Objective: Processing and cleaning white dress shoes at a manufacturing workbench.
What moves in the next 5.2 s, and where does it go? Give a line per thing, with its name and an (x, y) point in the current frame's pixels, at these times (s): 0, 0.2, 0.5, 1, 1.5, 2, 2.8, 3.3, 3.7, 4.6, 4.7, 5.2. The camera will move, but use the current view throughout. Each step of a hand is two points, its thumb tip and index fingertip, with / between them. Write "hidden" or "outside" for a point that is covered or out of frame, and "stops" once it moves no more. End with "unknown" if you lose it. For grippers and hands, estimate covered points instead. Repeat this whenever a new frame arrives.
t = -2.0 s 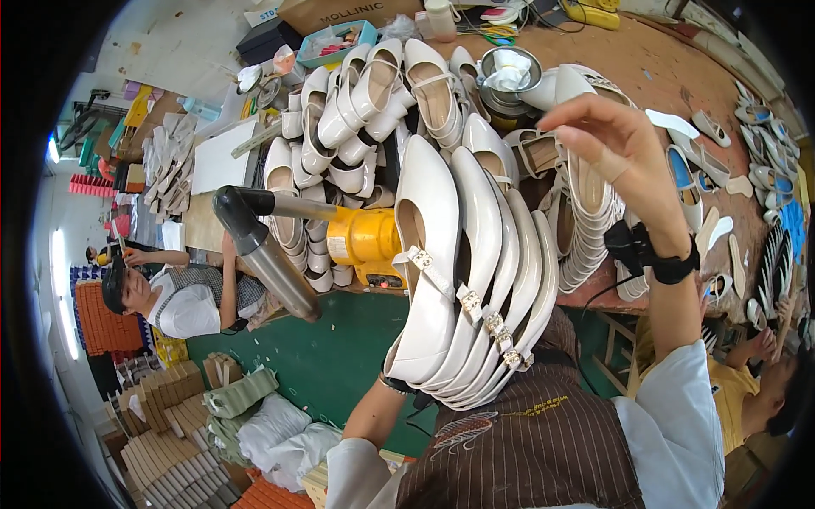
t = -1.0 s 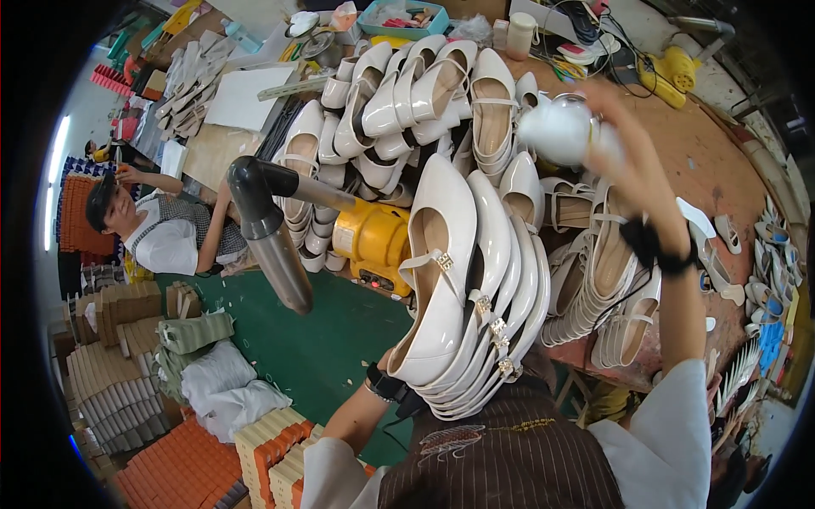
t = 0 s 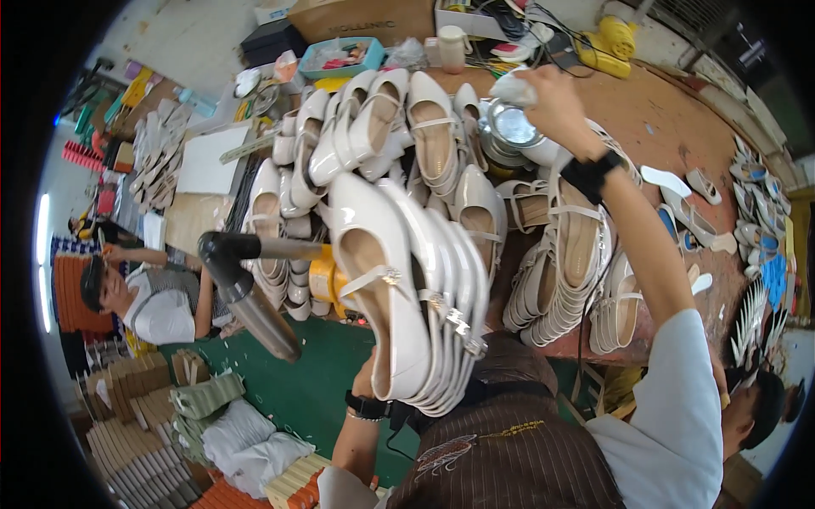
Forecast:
stack of white strapped shoes: (405, 295) (368, 266) (429, 217) (440, 202) (452, 232) stops
white cleaning cloth: (513, 89) (513, 117) stops
short stack of white strapped shoes: (616, 305) (616, 305) (616, 305) (602, 295) (610, 316) (574, 381) (376, 398) (346, 382) (325, 382) (309, 377) (303, 376) (337, 399)
left hand: (390, 336)/(415, 323) (373, 315)/(378, 299) (420, 260)/(383, 233) (413, 250)/(370, 238) (442, 307)/(408, 276) (495, 458)/(503, 391) (335, 425)/(330, 401) (313, 407)/(306, 389) (295, 414)/(290, 396) (302, 408)/(309, 393) (305, 404)/(320, 397) (327, 397)/(350, 402)
right hand: (532, 107)/(521, 85) (532, 130)/(523, 98) (689, 260)/(689, 236) (611, 325)/(609, 324) (606, 347)/(602, 337) (559, 419)/(551, 397) (389, 412)/(376, 405) (361, 394)/(350, 388) (344, 399)/(336, 396) (322, 423)/(334, 411) (309, 427)/(329, 413) (407, 434)/(409, 428)

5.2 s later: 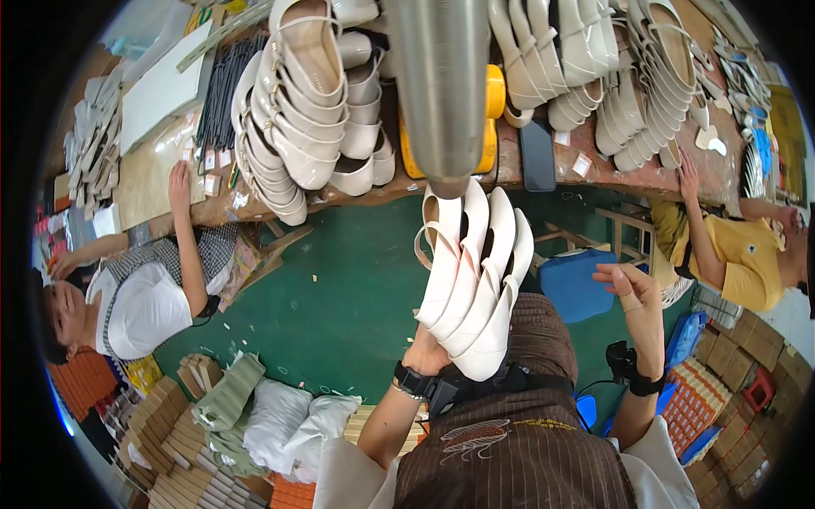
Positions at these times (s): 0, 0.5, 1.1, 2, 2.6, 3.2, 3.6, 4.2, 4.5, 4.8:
short stack of white strapped shoes: (474, 277) (467, 266) (455, 266) (139, 254) outside outside stops
stack of white strapped shoes: (665, 57) (665, 57) (665, 57) (665, 57) (665, 57) (665, 57) (646, 43) (666, 64) (702, 67) (720, 81)
left hand: (445, 288)/(480, 281) (440, 273)/(477, 265) (456, 271)/(500, 255) (220, 284)/(212, 265) (317, 48)/(247, 51) (327, 229)/(301, 226) (603, 139)/(590, 144) (638, 63)/(641, 74) (666, 60)/(654, 59) (678, 83)/(643, 65)
right hand: (614, 270)/(599, 270) (609, 281)/(599, 275) (608, 277)/(602, 267) (595, 256)/(592, 236) (593, 295)/(595, 276) (713, 124)/(705, 125) (660, 82)/(656, 72) (682, 112)/(674, 81) (710, 121)/(699, 94) (727, 130)/(718, 112)

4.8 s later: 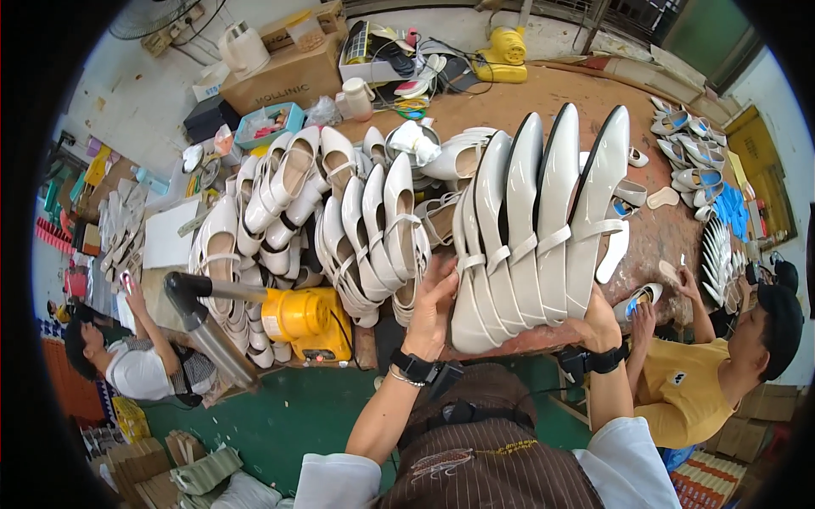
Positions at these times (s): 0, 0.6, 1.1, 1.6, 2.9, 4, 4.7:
stack of white strapped shoes: (535, 235) (466, 310) (358, 414) (324, 414) (268, 411) (220, 433) (307, 445)
left hand: (453, 276)/(445, 256) (413, 391)/(384, 336) (312, 457)/(313, 410) (288, 434)/(291, 418) (245, 453)/(253, 441) (250, 467)/(270, 450) (301, 448)/(316, 438)
right hand: (563, 289)/(556, 268) (514, 358)/(504, 339) (427, 414)/(406, 410) (377, 421)/(361, 420) (305, 424)/(297, 424) (257, 469)/(260, 445) (347, 463)/(346, 454)

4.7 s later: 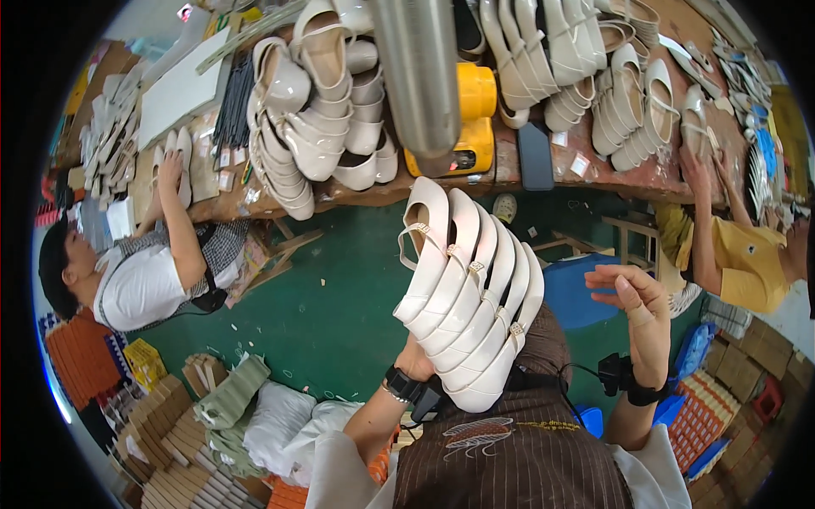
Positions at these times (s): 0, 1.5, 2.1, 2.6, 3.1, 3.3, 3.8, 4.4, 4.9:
stack of white strapped shoes: (469, 295) hidden hidden (367, 321) (415, 322) (466, 273) (539, 200) (518, 183) (520, 192)
stack of white strapped shoes: (649, 117) (649, 117) (649, 117) (649, 117) (649, 117) (651, 107) (650, 106) (643, 102) (661, 85)
right hand: (621, 278)/(600, 271) (620, 156)/(608, 155) (619, 173)/(604, 160) (594, 225)/(586, 209) (673, 150)/(653, 167) (658, 124)/(640, 131) (646, 148)/(640, 131) (611, 156)/(631, 158) (647, 141)/(655, 134)

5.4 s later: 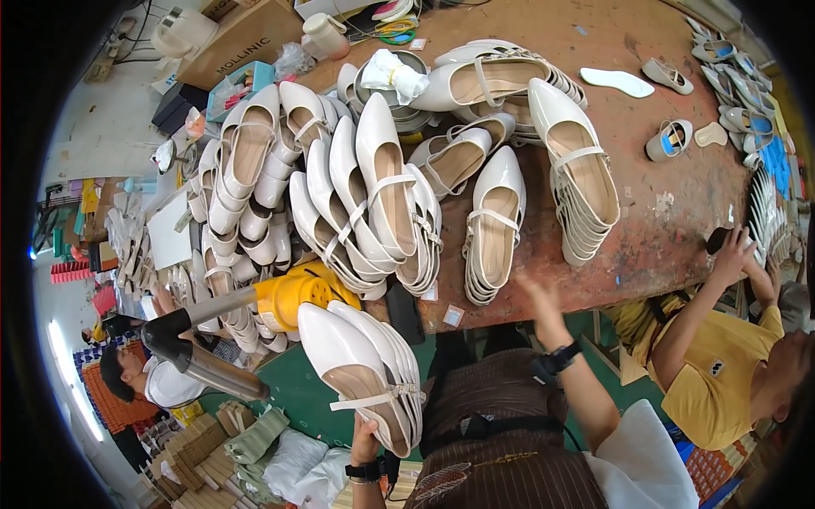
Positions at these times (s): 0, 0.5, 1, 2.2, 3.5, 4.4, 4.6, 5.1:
stack of white strapped shoes: (363, 378) (435, 327) (485, 223) (478, 235) stops
short stack of white strapped shoes: (493, 225) (531, 242) (617, 311) (343, 419) (302, 414) (295, 412) (289, 417) (333, 407)
left hand: (373, 421)/(372, 391) (428, 378)/(420, 345) (476, 254)/(475, 239) (325, 446)/(327, 428) (286, 439)/(289, 434) (294, 431)/(313, 416) (290, 429)/(309, 416) (318, 407)/(336, 401)
right hand: (524, 275)/(542, 268) (549, 298)/(538, 278) (620, 380)/(618, 363) (377, 415)/(368, 413) (333, 414)/(329, 413) (313, 444)/(325, 419) (299, 462)/(311, 446) (398, 435)/(401, 417)

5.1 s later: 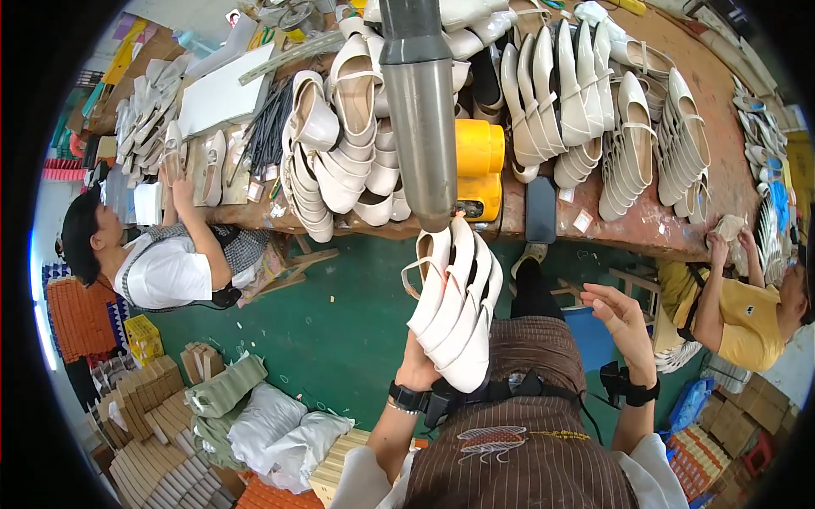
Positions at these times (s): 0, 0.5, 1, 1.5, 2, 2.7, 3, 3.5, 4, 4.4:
stack of white strapped shoes: (684, 137) (684, 137) (684, 137) (684, 137) (684, 137) (684, 137) (684, 137) (684, 137) (662, 134) (665, 129)
short stack of white strapped shoes: (455, 303) (445, 292) (436, 285) (428, 293) (379, 302) (332, 57) (373, 44) (437, 31) stops
left hand: (428, 304)/(458, 295) (421, 300)/(444, 283) (431, 297)/(454, 274) (429, 298)/(455, 280) (374, 320)/(397, 299) (343, 102)/(285, 86) (320, 122)/(281, 92) (424, 304)/(410, 301) (535, 303)/(502, 288) (556, 287)/(525, 267)
right hand: (595, 304)/(587, 288) (583, 305)/(576, 287) (573, 307)/(569, 286) (564, 305)/(561, 281) (550, 297)/(548, 273) (571, 306)/(574, 284) (606, 310)/(606, 298) (706, 172)/(700, 176) (679, 163)/(673, 155) (681, 168)/(676, 156)

